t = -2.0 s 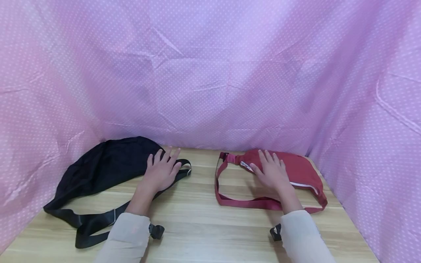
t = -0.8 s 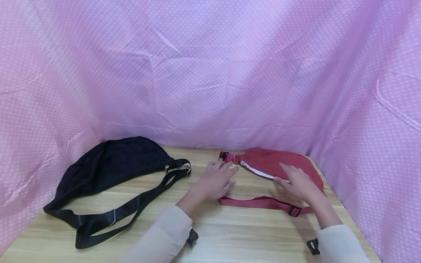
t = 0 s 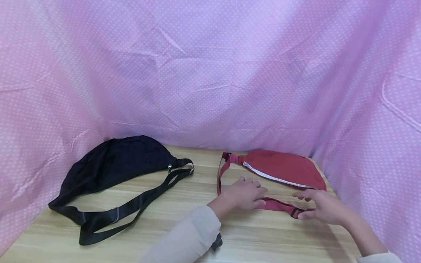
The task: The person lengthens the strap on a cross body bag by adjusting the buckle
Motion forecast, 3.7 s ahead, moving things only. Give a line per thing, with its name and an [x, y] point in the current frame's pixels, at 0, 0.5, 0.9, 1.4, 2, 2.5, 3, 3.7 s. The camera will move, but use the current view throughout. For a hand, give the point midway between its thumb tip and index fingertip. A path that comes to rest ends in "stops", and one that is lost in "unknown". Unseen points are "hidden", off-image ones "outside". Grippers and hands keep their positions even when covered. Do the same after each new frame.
red cross body bag: [281, 172] [281, 172] [278, 171] [269, 168] [262, 166] [260, 167] stops
left hand: [266, 200] [262, 204] [256, 197] [249, 182] [254, 173] [264, 170] [257, 170] [253, 165]
right hand: [296, 209] [299, 216] [297, 204] [287, 189] [276, 172] [270, 167] [270, 168] [260, 170]

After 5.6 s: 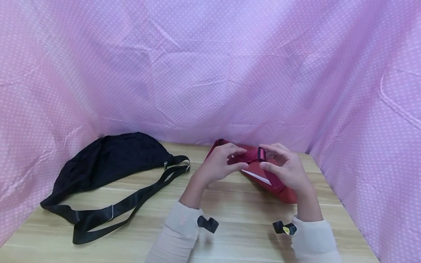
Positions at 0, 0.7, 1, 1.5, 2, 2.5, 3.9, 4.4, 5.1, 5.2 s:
red cross body bag: [257, 166] [254, 167] [255, 168] [256, 169] [254, 169] [253, 170] [252, 172] stops
left hand: [246, 161] [236, 164] [230, 167] [228, 169] [227, 172] [229, 173] [227, 167] [222, 169] [225, 169] [222, 171]
right hand: [260, 158] [251, 164] [245, 167] [241, 170] [239, 170] [237, 170] [241, 166] stops

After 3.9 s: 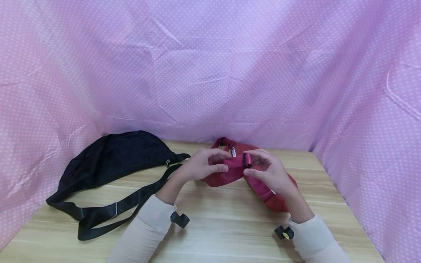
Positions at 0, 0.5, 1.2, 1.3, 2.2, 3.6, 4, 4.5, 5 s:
left hand: [229, 165] [224, 166] [227, 167] [224, 169] [230, 168] [226, 172] [219, 170] [217, 170] [224, 171]
right hand: [244, 164] [242, 167] [241, 167] [242, 166] [238, 170] [230, 174] [235, 170] [235, 170] [232, 174]

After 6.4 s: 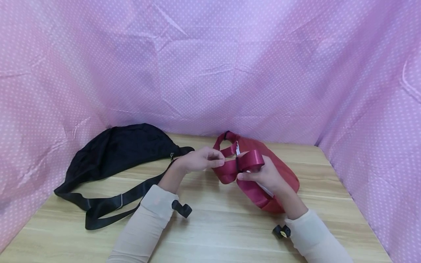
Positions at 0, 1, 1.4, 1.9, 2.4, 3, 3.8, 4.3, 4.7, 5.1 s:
left hand: [223, 166] [233, 159] [229, 159] [231, 158] [235, 157] [231, 158] [230, 155] stops
right hand: [237, 167] [241, 160] [243, 160] [241, 161] [241, 160] [245, 158] [243, 160] [244, 162] [241, 161] [241, 159]

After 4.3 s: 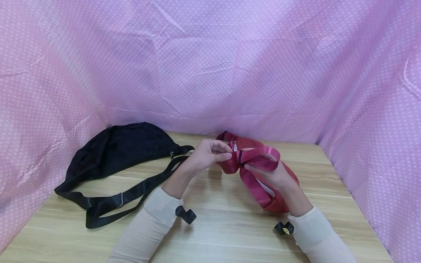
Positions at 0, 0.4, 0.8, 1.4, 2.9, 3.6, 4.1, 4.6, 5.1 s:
left hand: [230, 156] [230, 153] [231, 153] [231, 153] [237, 160] [232, 148] [231, 145] [238, 150] [235, 143]
right hand: [243, 161] [240, 160] [241, 158] [244, 158] [242, 161] [242, 162] [243, 169] [247, 172] [243, 172]

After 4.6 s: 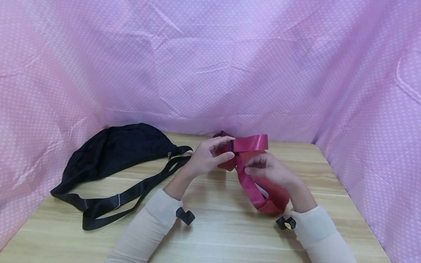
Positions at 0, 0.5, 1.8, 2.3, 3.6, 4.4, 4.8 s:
red cross body bag: [255, 169] [258, 171] [259, 175] stops
left hand: [235, 149] [231, 142] [232, 146] [235, 150] [233, 152] [237, 153] [226, 157]
right hand: [244, 171] [240, 171] [242, 181] [243, 166] [241, 158] stops

